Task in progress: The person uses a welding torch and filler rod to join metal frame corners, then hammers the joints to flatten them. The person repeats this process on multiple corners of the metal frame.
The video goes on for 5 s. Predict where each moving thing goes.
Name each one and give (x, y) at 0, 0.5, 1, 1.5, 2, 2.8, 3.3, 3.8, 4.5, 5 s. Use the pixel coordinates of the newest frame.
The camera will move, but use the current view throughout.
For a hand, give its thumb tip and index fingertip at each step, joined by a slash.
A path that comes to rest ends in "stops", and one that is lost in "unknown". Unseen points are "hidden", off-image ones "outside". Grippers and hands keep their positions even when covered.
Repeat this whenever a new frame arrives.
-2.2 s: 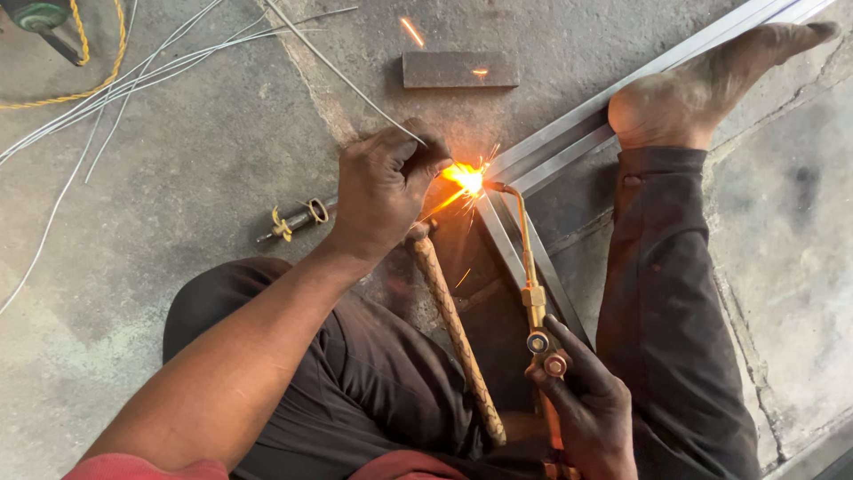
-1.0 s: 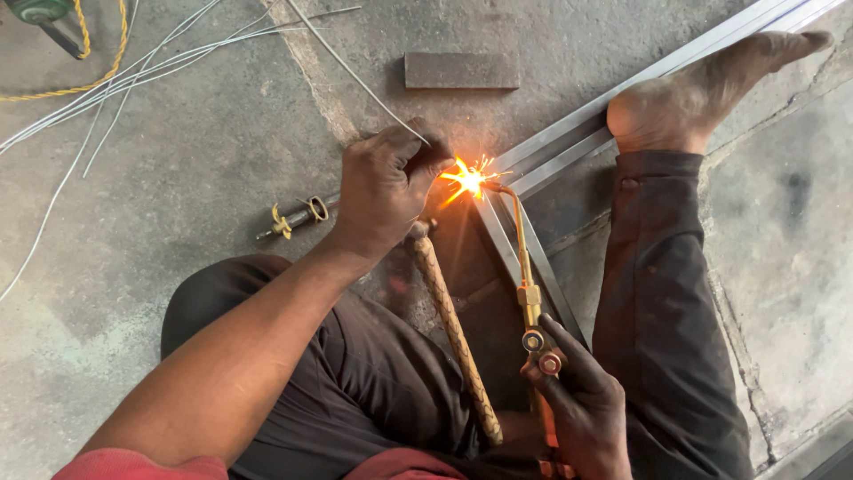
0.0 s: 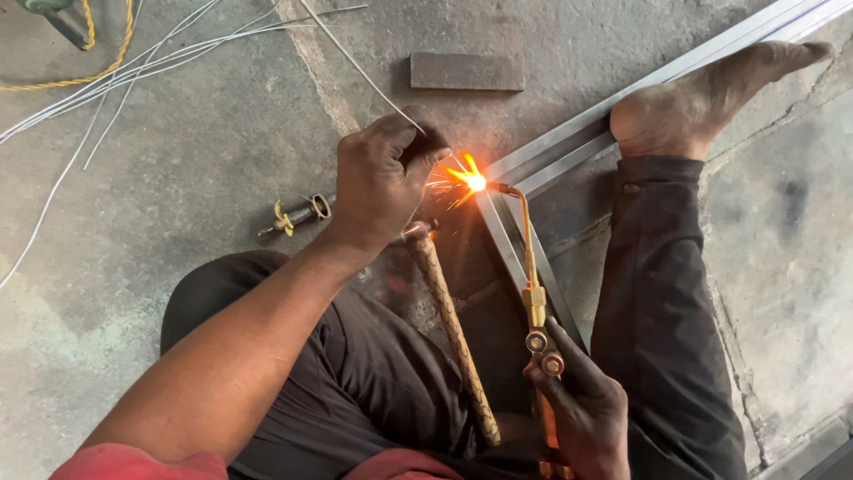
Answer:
thin filler rod: (357, 69) (376, 70) (379, 75) (384, 76) (387, 76) (389, 76) (393, 76) (383, 78) stops

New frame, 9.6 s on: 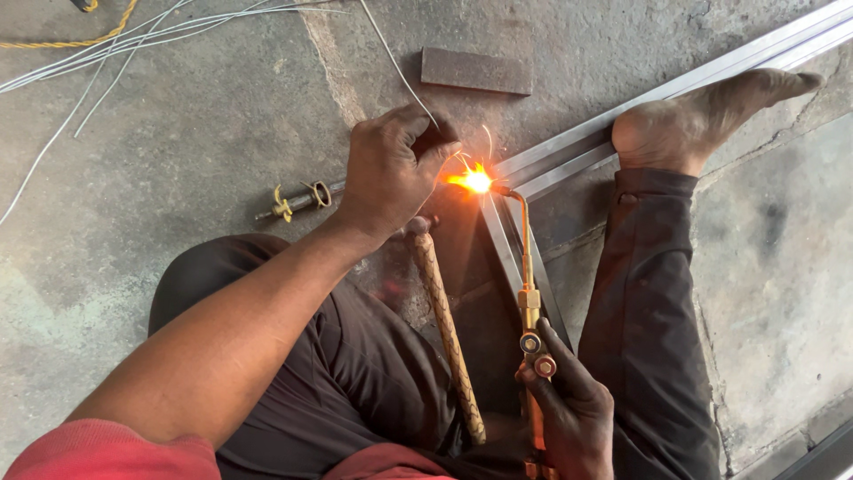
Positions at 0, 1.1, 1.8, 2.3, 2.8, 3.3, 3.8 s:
brass welding torch: (529, 303) (591, 307) outside (523, 415) (518, 289) stops
thin filler rod: (397, 67) (114, 4) (112, 129) (98, 149) (302, 102) (313, 108) (309, 108)
left hand: (459, 145)/(447, 135) (311, 33)/(295, 35) (266, 95)/(255, 92) (344, 159)/(332, 161) (400, 129)/(388, 132) (396, 134)/(379, 139) (394, 134)/(380, 137)
right hand: (526, 371)/(544, 326) (570, 380)/(603, 334) outside outside/(542, 426) (513, 363)/(534, 316) (522, 369)/(540, 311) (521, 371)/(541, 316)

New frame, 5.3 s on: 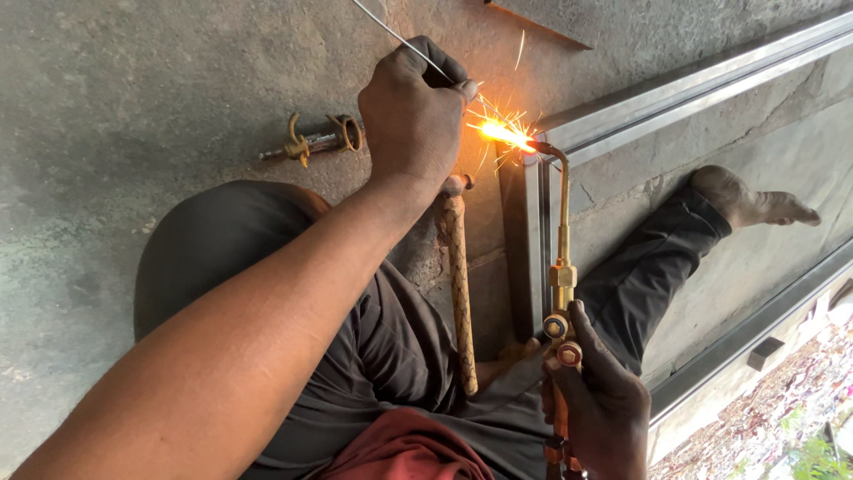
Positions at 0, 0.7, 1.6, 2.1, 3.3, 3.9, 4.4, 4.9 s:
brass welding torch: (562, 280) (564, 281) (634, 295) (786, 389) (766, 369) (757, 381) (773, 386) (602, 294)
thin filler rod: (411, 47) (412, 49) outside (229, 78) stops
dark rectangular metal block: (544, 17) (544, 17) (544, 17) (544, 17) (594, 47) (574, 58) (581, 44) (581, 44)
silver metal frame: (606, 123) (606, 123) (606, 123) (606, 123) (606, 123) (650, 108) (608, 123) (611, 121)
left hand: (469, 83)/(454, 87) (467, 82)/(454, 83) outside (514, 61)/(502, 40) (602, 157)/(626, 93) (596, 149)/(627, 69) (566, 233)/(584, 209) (548, 272)/(577, 255)
right hand: (555, 360)/(575, 309) (557, 362)/(578, 313) (602, 379)/(612, 335) (715, 439)/(733, 414) (715, 411)/(720, 384) (713, 422)/(717, 392) (735, 441)/(723, 383) (605, 381)/(611, 312)

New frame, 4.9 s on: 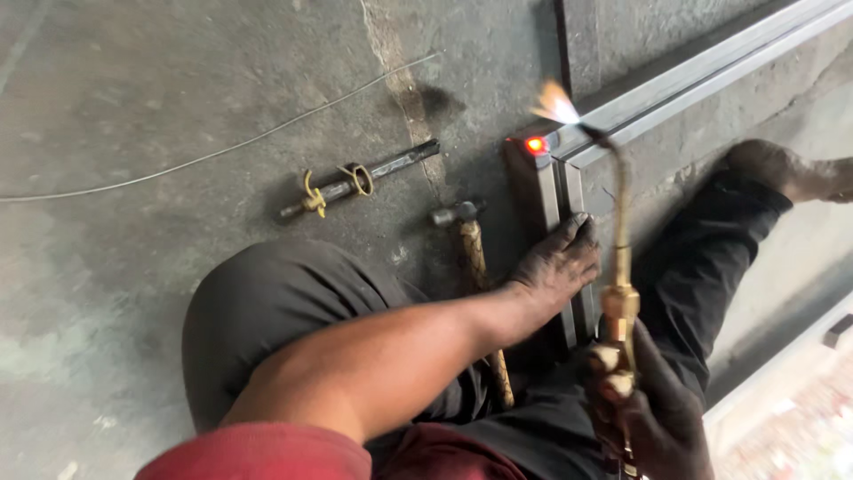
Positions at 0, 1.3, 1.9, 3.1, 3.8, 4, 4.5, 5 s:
brass welding torch: (620, 304) (515, 270) (551, 278) (762, 134) outside outside outside outside
wooden-handled hammer: (481, 280) (481, 280) (481, 280) (481, 280) (481, 280) (481, 280) (481, 280) (479, 306)
left hand: (571, 276)/(599, 255) (582, 278)/(601, 254) (582, 280)/(596, 260) (580, 310)/(577, 296) (570, 253)/(595, 240) (567, 253)/(596, 238) (571, 256)/(600, 241) (669, 274)/(648, 258)
right hand: (628, 395)/(632, 321) (514, 379)/(547, 292) (534, 398)/(575, 309) (735, 179)/(759, 157) outside outside outside (504, 342)/(496, 335)

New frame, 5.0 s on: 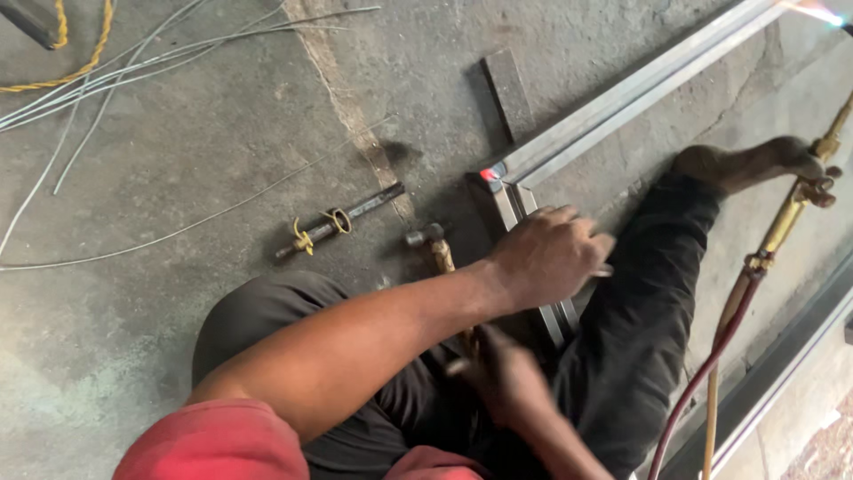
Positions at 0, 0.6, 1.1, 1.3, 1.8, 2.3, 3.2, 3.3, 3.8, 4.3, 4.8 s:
wooden-handled hammer: (464, 327) (612, 236) (545, 241) (511, 257) (498, 255) (527, 243) (524, 116) (513, 126) (538, 103) (533, 121) (655, 249)
left hand: (604, 264)/(587, 254) (543, 284)/(562, 268) (569, 286)/(578, 266) (570, 290)/(580, 264) (574, 296)/(585, 268) (575, 298)/(583, 280) (558, 292)/(558, 280) (559, 295)/(559, 280) (562, 299)/(559, 290) (561, 295)/(561, 283) (555, 291)/(552, 288)
right hand: (492, 359)/(485, 354) (623, 281)/(634, 246) (551, 266)/(516, 227) (537, 284)/(498, 240) (510, 269)/(469, 238) (525, 262)/(490, 226) (535, 125)/(528, 106) (532, 131)/(523, 109) (550, 134)/(546, 103) (545, 146)/(538, 119) (661, 292)/(645, 284)

